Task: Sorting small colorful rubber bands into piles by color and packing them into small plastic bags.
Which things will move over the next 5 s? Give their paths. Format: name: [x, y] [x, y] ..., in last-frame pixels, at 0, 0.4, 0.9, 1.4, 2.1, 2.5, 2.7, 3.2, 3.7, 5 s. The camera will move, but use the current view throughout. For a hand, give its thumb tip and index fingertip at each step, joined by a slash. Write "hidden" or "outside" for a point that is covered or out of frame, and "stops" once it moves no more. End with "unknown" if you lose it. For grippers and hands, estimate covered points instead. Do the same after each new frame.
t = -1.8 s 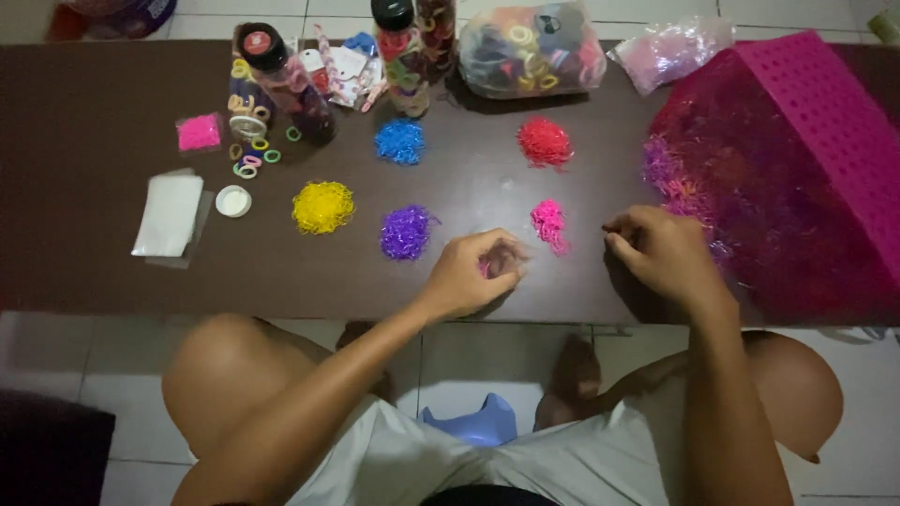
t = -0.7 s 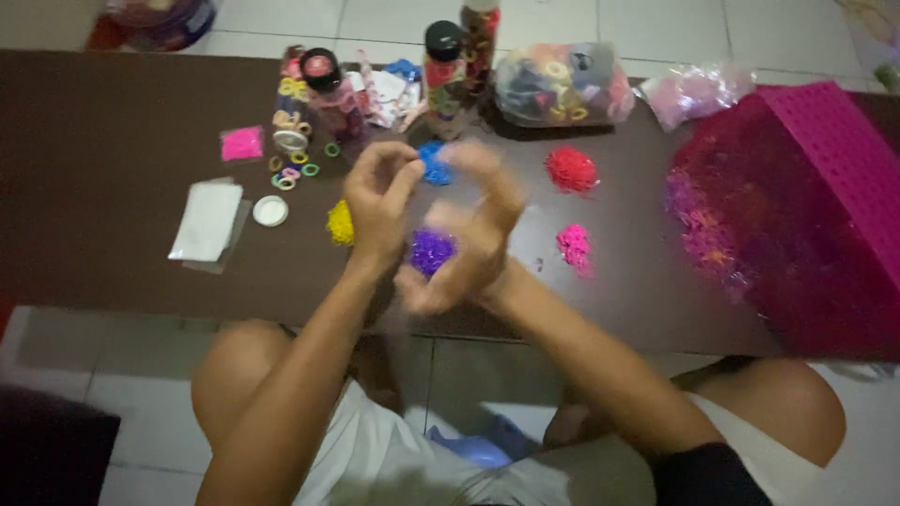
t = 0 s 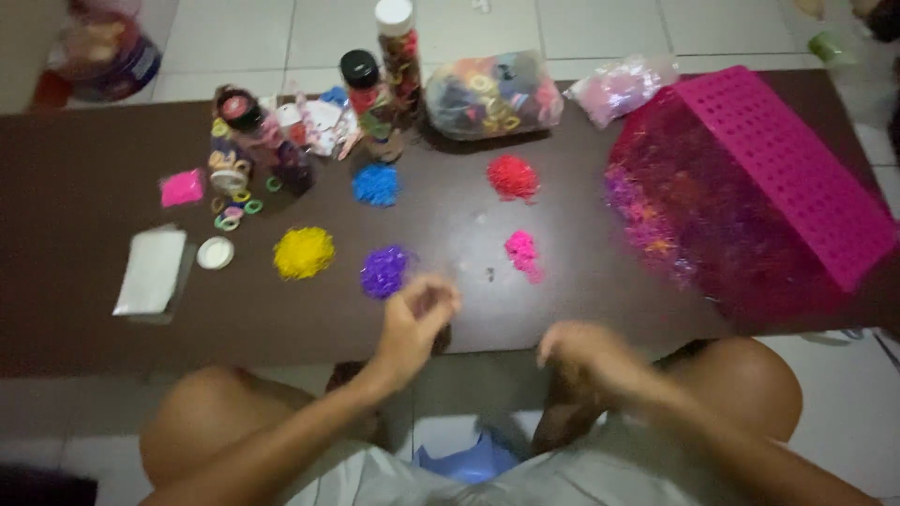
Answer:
small clear plastic bag with pink rubber bands: [433, 298] [634, 156] outside [601, 211] [456, 234] [482, 252] [484, 265] [487, 269] [490, 269] [489, 262]
left hand: [454, 302]/[453, 298] [664, 158]/[660, 171] outside [626, 241]/[627, 210] [473, 242]/[466, 218] [482, 244]/[486, 232] [484, 256]/[490, 244] [490, 269]/[494, 246] [493, 268]/[497, 248] [501, 271]/[495, 238]
right hand: [556, 344]/[551, 361] [895, 197]/[872, 218] unknown

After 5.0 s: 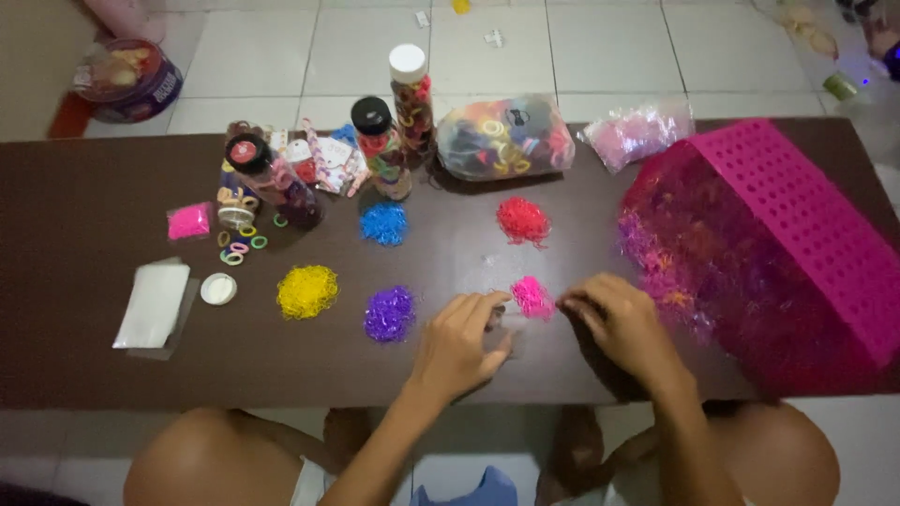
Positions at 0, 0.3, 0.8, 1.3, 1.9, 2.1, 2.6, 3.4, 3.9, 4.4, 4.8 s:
right hand: [565, 302]/[564, 300] [568, 290]/[564, 291] [571, 300]/[570, 287] [574, 294]/[576, 293] [567, 297]/[569, 292] [567, 303]/[570, 297] [552, 313]/[552, 305] [534, 319]/[535, 311] [539, 305]/[542, 298] [538, 305]/[523, 299] [519, 331]/[518, 330]

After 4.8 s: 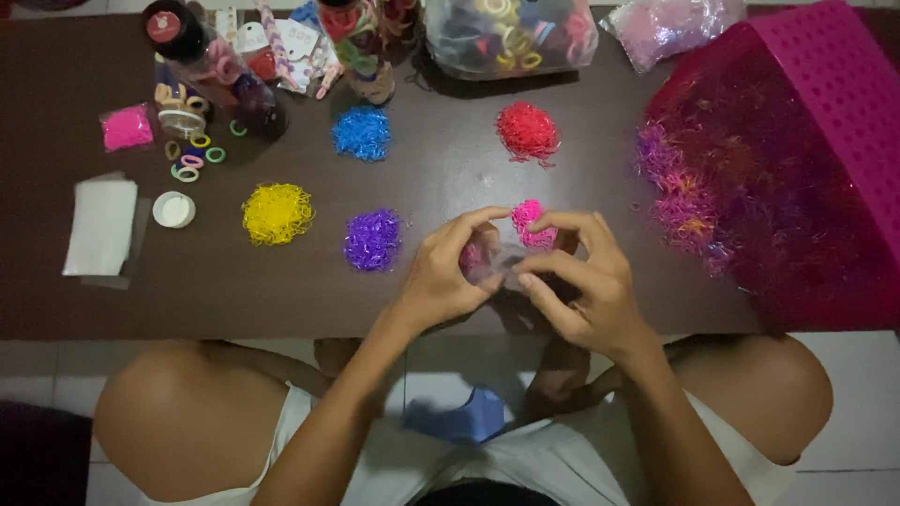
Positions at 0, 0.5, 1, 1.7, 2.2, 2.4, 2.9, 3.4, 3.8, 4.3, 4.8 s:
small clear plastic bag with pink rubber bands: [488, 254] [471, 240] [471, 236] [475, 242] [480, 241] [481, 242] [482, 247] [509, 257] [513, 265] [491, 272] [449, 231]
left hand: [505, 277]/[508, 216] [502, 258]/[484, 200] [502, 253]/[478, 197] [505, 251]/[482, 200] [510, 248]/[488, 197] [511, 250]/[489, 199] [509, 257]/[494, 203] [514, 274]/[514, 220] [517, 279]/[521, 224] [523, 287]/[512, 218] [493, 245]/[457, 186]
right hand: [521, 271]/[520, 269] [586, 246]/[583, 228] [579, 236]/[585, 234] [564, 237]/[570, 236] [556, 268]/[559, 269] [558, 284]/[558, 272] [554, 278]/[553, 269] [548, 260]/[548, 261] [549, 253]/[540, 260] [502, 292]/[504, 275] [525, 239]/[519, 220]

